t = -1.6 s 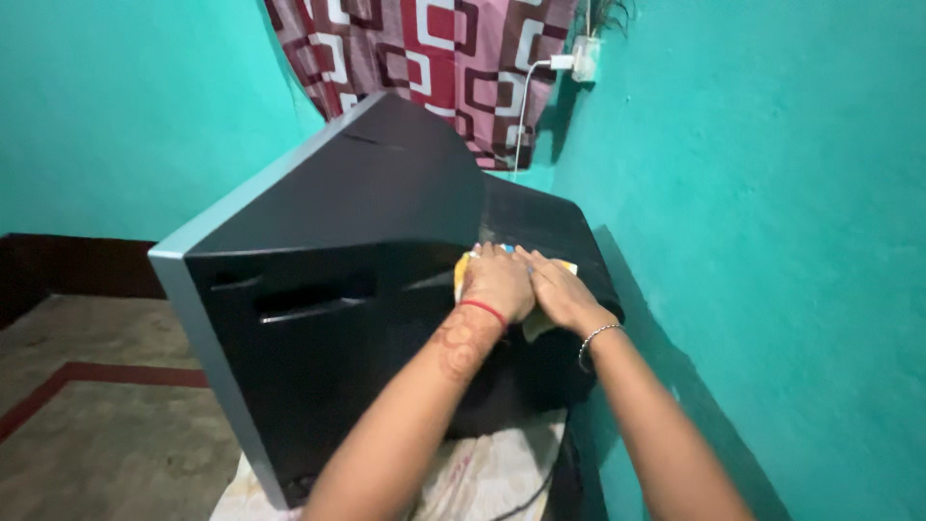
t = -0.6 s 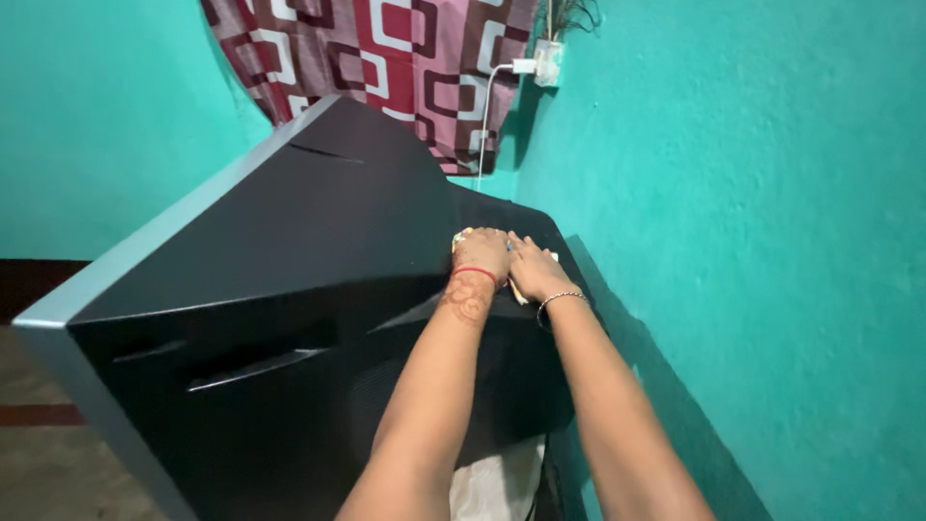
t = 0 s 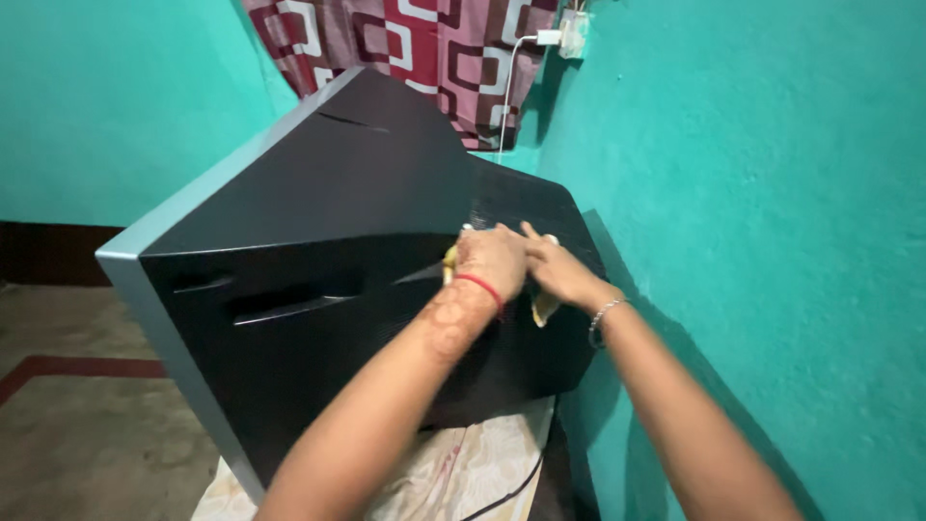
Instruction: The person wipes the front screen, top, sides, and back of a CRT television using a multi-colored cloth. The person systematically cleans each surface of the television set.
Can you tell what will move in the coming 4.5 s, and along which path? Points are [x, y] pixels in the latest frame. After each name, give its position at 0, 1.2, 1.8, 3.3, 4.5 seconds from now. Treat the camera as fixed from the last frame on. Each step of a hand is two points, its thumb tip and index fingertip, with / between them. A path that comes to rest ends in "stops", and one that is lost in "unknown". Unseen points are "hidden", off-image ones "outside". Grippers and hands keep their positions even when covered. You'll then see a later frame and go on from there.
multi-colored cloth: [512, 269] [575, 264] [503, 255] [492, 317] [541, 308]
left hand: [515, 257]/[513, 258] [585, 272]/[587, 262] [497, 264]/[494, 268] [464, 292]/[469, 262] [386, 284]/[379, 237]
right hand: [521, 260]/[500, 239] [590, 271]/[593, 252] [513, 259]/[505, 251] [490, 317]/[523, 287] [520, 338]/[515, 309]

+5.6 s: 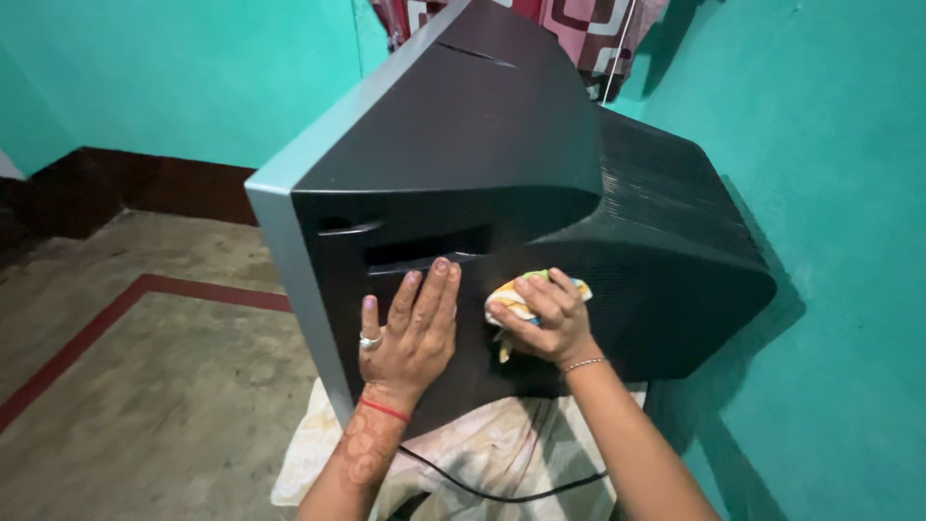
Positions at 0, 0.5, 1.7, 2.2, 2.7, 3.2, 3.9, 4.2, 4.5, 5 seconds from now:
multi-colored cloth: [532, 298] [596, 295] [533, 311] [600, 300] [622, 315] [516, 331] [602, 318] [635, 330] [513, 361] [550, 336]
left hand: [448, 300]/[452, 262] [461, 308]/[454, 268] [465, 339]/[457, 308] [466, 339]/[453, 309] [463, 338]/[452, 310] [463, 343]/[457, 315] [473, 344]/[466, 313] [468, 347]/[467, 318] [454, 373]/[446, 337] [462, 361]/[449, 336]
right hand: [500, 313]/[489, 309] [565, 304]/[557, 298] [508, 331]/[506, 328] [571, 318]/[574, 313] [599, 335]/[601, 317] [508, 351]/[508, 356] [579, 337]/[588, 336] [614, 339]/[613, 336] [501, 389]/[495, 385] [531, 347]/[536, 356]

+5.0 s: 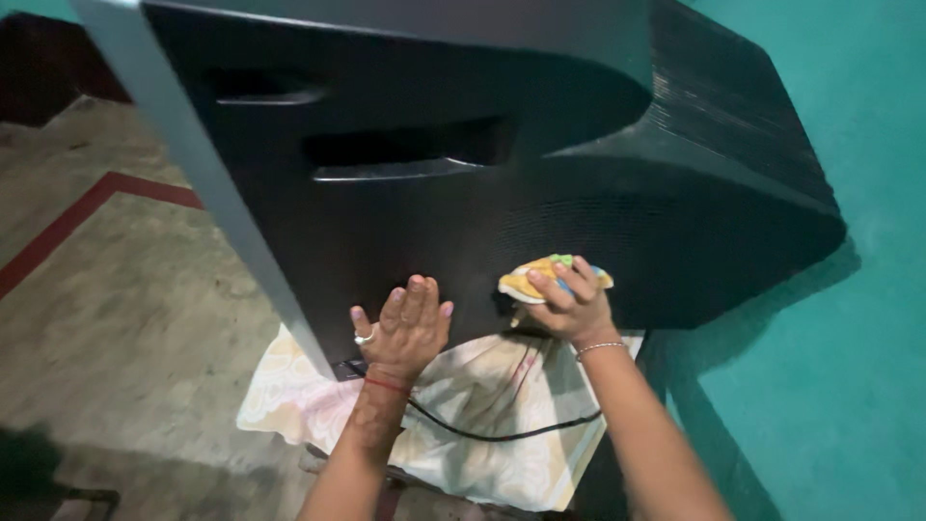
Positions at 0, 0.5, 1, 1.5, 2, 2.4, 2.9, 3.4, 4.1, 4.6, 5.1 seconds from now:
multi-colored cloth: [550, 281] [607, 276] [488, 319] [509, 304] [590, 302] [606, 338] [516, 327] [475, 337] [543, 332] [469, 356] [498, 357]
left hand: [445, 302]/[431, 272] [443, 301]/[426, 272] [448, 339]/[442, 301] [451, 336]/[431, 300] [454, 338]/[429, 306] [443, 341]/[428, 304] [417, 334]/[428, 310] [404, 350]/[427, 317] [414, 349]/[418, 322] [415, 358]/[419, 325] [405, 352]/[416, 328]
right hand: [527, 291]/[531, 302] [580, 289]/[589, 296] [473, 348]/[467, 341] [485, 319]/[479, 316] [558, 314]/[561, 315] [597, 332]/[634, 320] [519, 321]/[542, 309] [457, 336]/[477, 323] [540, 321]/[584, 316] [449, 360]/[469, 340] [499, 358]/[533, 341]

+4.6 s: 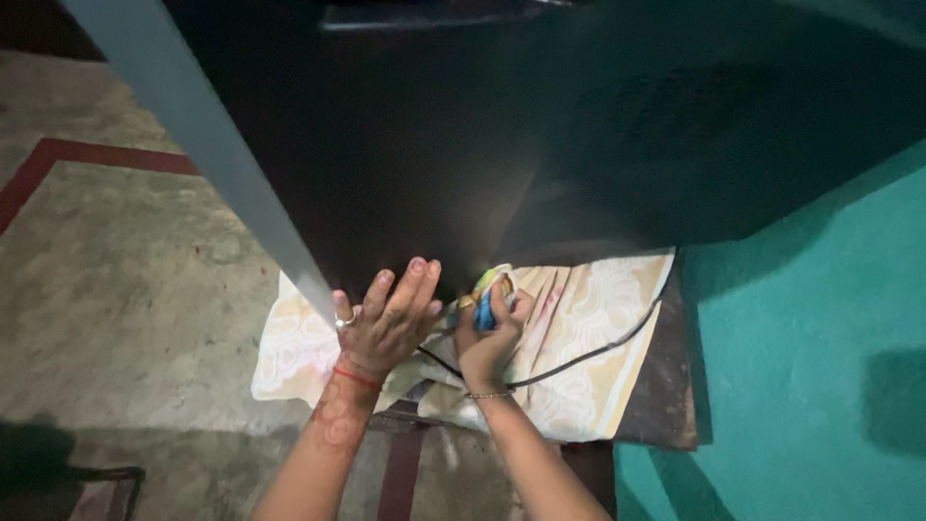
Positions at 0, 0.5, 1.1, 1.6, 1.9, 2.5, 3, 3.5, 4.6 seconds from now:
multi-colored cloth: [491, 297] [521, 295] [480, 299] [584, 275] [541, 276] [499, 292] [499, 308] [796, 172] [820, 126]
left hand: [436, 302]/[436, 263] [422, 296]/[434, 267] [434, 297]/[436, 266] [434, 278]/[452, 252] [450, 281]/[463, 253] [448, 281]/[462, 253] [446, 283]/[475, 253] [578, 218]/[631, 176] [672, 109]/[760, 29]
right hand: [468, 304]/[489, 279] [523, 297]/[558, 275] [466, 303]/[475, 282] [583, 266]/[627, 259] [540, 268]/[574, 259] [486, 294]/[494, 279] [510, 328]/[490, 294] [731, 174]/[823, 154] [792, 128]/[861, 111]

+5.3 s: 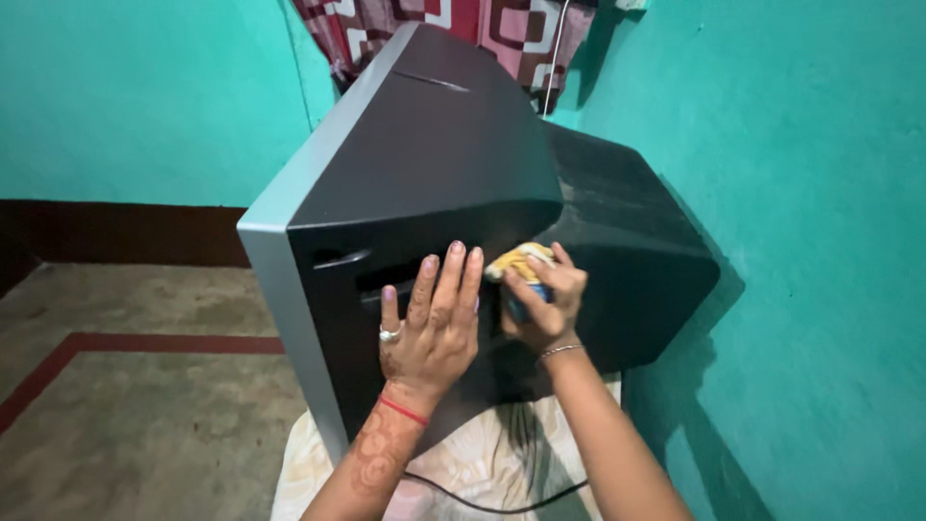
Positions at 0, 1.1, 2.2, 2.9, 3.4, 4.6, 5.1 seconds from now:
multi-colored cloth: [521, 272] [388, 224] [561, 236] [551, 265] [622, 265] [664, 255] [698, 285]
left hand: [471, 290]/[477, 253] [356, 271]/[323, 203] [454, 222]/[447, 189] [545, 270]/[541, 221] [590, 269]/[594, 235] [583, 276]/[600, 241] [578, 309]/[600, 277]
right hand: [505, 285]/[501, 275] [359, 265]/[344, 231] [562, 217]/[564, 197] [522, 296]/[534, 258] [614, 283]/[622, 253] [630, 272]/[653, 239] [682, 287]/[719, 265]

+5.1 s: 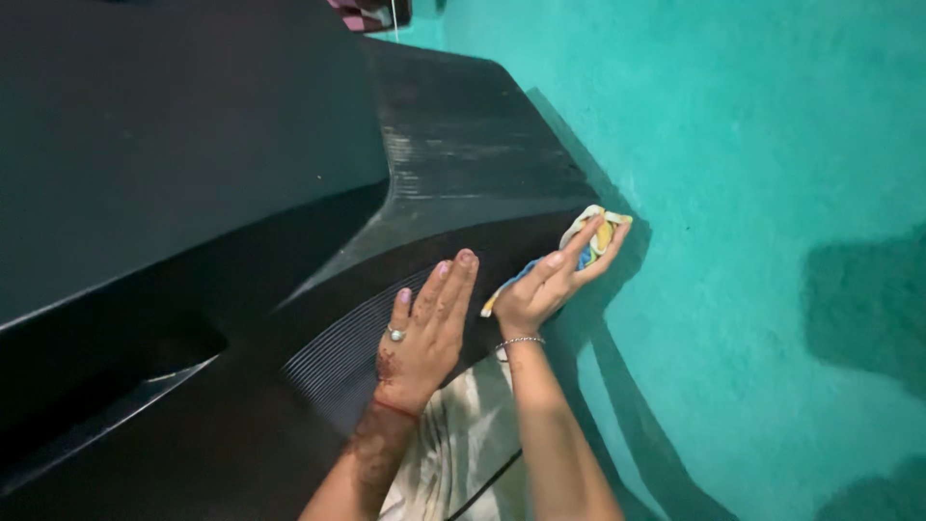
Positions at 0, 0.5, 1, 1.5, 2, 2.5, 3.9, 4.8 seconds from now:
multi-colored cloth: [582, 246] [566, 281] [535, 310] [496, 337] [506, 305] [494, 359] [460, 414] [375, 212]
left hand: [448, 301]/[466, 255] [453, 317]/[468, 276] [431, 340]/[446, 298] [424, 360]/[436, 316] [427, 340]/[435, 296] [427, 337]/[437, 294] [430, 355]/[439, 312] [238, 280]/[119, 123]
right hand: [562, 254]/[603, 213] [561, 281]/[593, 256] [542, 304]/[569, 298] [491, 341]/[534, 311] [488, 318]/[514, 294] [495, 362]/[506, 335] [467, 391]/[476, 366] [347, 155]/[410, 23]

